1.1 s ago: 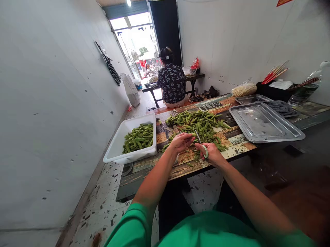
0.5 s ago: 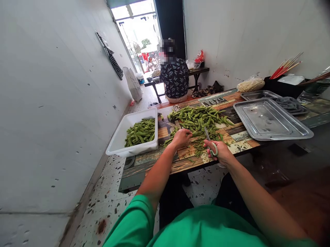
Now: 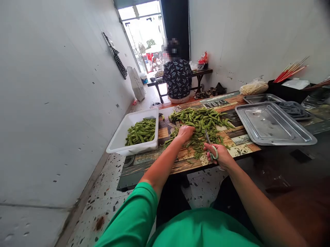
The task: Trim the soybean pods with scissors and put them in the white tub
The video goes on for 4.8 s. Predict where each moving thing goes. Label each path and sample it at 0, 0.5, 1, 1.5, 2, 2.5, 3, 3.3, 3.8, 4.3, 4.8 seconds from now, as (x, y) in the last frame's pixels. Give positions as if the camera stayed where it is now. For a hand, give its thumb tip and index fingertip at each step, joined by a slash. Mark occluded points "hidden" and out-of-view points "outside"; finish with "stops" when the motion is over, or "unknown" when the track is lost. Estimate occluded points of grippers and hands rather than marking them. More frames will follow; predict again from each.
scissors with pale green handles: (211, 147) (206, 146) (207, 146) (205, 143) (206, 143) (207, 144) (208, 144) (208, 144) (206, 145) (205, 145) (204, 144)
green soybean pod: hidden (192, 135) (190, 135) (197, 130) (198, 131) (173, 124) hidden hidden hidden hidden hidden
green soybean pod: hidden hidden hidden hidden hidden hidden hidden hidden (193, 128) (192, 130) (198, 134)
left hand: (192, 132)/(195, 131) (198, 139)/(198, 139) (196, 139)/(194, 139) (197, 130)/(190, 133) (198, 131)/(190, 133) (182, 122)/(178, 125) (184, 127)/(185, 122) (189, 132)/(191, 126) (194, 130)/(195, 128) (196, 128)/(194, 129) (202, 132)/(198, 133)
right hand: (204, 143)/(204, 150) (198, 146)/(203, 151) (198, 146)/(207, 152) (198, 138)/(198, 146) (199, 138)/(199, 145) (200, 141)/(202, 148) (201, 143)/(202, 149) (201, 143)/(203, 148) (198, 145)/(202, 149) (196, 144)/(200, 149) (195, 141)/(200, 149)

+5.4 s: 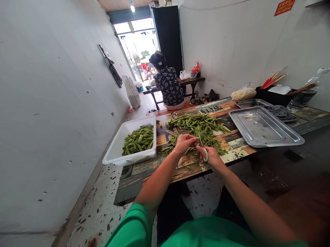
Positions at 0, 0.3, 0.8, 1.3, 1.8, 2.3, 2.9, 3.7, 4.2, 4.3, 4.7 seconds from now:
green soybean pod: (196, 140) (193, 141) (195, 140) (190, 138) (178, 135) hidden hidden hidden hidden hidden hidden
green soybean pod: hidden hidden hidden hidden hidden (187, 137) (194, 143) hidden hidden hidden hidden
green soybean pod: hidden hidden hidden hidden hidden hidden hidden hidden (190, 139) (192, 138) (198, 140)
left hand: (199, 138)/(195, 139) (196, 136)/(191, 136) (196, 138)/(192, 138) (192, 137)/(190, 136) (178, 132)/(183, 131) (188, 131)/(191, 139) (196, 142)/(195, 142) (191, 139)/(193, 137) (194, 132)/(191, 135) (196, 135)/(194, 137) (198, 141)/(200, 140)
right hand: (195, 146)/(199, 153) (195, 148)/(199, 154) (196, 151)/(201, 156) (196, 151)/(200, 157) (193, 152)/(197, 158) (194, 153)/(199, 158) (194, 151)/(199, 157) (198, 147)/(200, 153) (197, 149)/(202, 154) (197, 149)/(203, 155) (198, 150)/(207, 155)

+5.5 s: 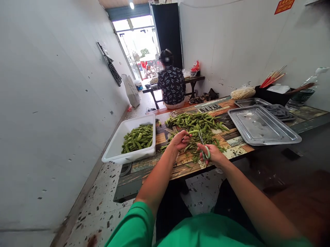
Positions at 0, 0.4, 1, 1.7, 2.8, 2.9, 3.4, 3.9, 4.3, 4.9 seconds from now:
green soybean pod: hidden hidden hidden hidden (195, 137) (193, 133) (195, 135) (197, 137) (183, 130) hidden
right hand: (196, 144)/(199, 151) (198, 140)/(200, 147) (201, 142)/(203, 149) (198, 146)/(201, 152) (195, 146)/(202, 153) (195, 146)/(200, 152) (194, 144)/(197, 150) (196, 141)/(199, 149) (201, 144)/(202, 151) (202, 146)/(204, 152)

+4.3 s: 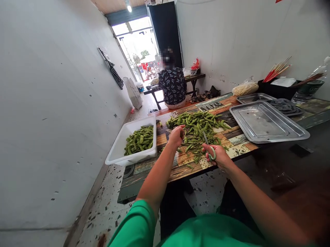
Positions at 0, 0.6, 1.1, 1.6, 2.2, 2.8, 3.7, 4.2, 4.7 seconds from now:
green soybean pod: hidden (188, 129) (189, 138) (188, 139) (189, 135) hidden hidden hidden hidden
left hand: (186, 130)/(186, 127) (191, 130)/(190, 131) (196, 138)/(193, 139) (195, 142)/(190, 141) (194, 136)/(190, 137) (158, 128)/(153, 121) (197, 140)/(196, 140) (197, 139)/(193, 140) (195, 135)/(191, 136)
right hand: (202, 144)/(203, 151) (203, 146)/(205, 152) (193, 143)/(199, 151) (194, 147)/(201, 154) (194, 145)/(197, 152) (199, 145)/(201, 152) (196, 148)/(202, 154) (197, 149)/(203, 155) (195, 147)/(197, 153)

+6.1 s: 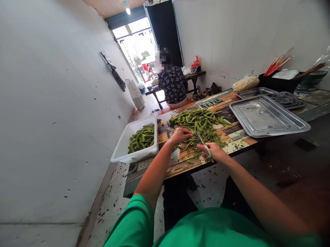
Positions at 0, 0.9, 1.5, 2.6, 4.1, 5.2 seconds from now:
green soybean pod: hidden hidden hidden hidden (192, 140) (185, 137)
left hand: (193, 136)/(192, 136) (191, 131)/(186, 132) (190, 134)/(186, 135) (174, 127)/(173, 127) (193, 140)/(191, 141) (185, 136)/(182, 137)

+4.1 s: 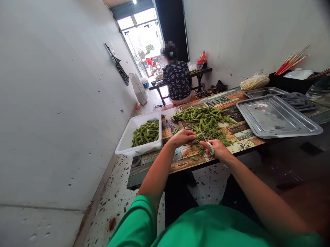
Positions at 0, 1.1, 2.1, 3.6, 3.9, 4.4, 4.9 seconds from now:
green soybean pod: (197, 137) (190, 134) hidden hidden hidden hidden hidden
green soybean pod: hidden hidden hidden (195, 132) (198, 136) (165, 123) hidden
left hand: (198, 137)/(196, 138) (190, 133)/(187, 134) (189, 135)/(192, 136) (194, 127)/(190, 130) (198, 131)/(191, 133) (171, 122)/(168, 121) (183, 139)/(182, 138)

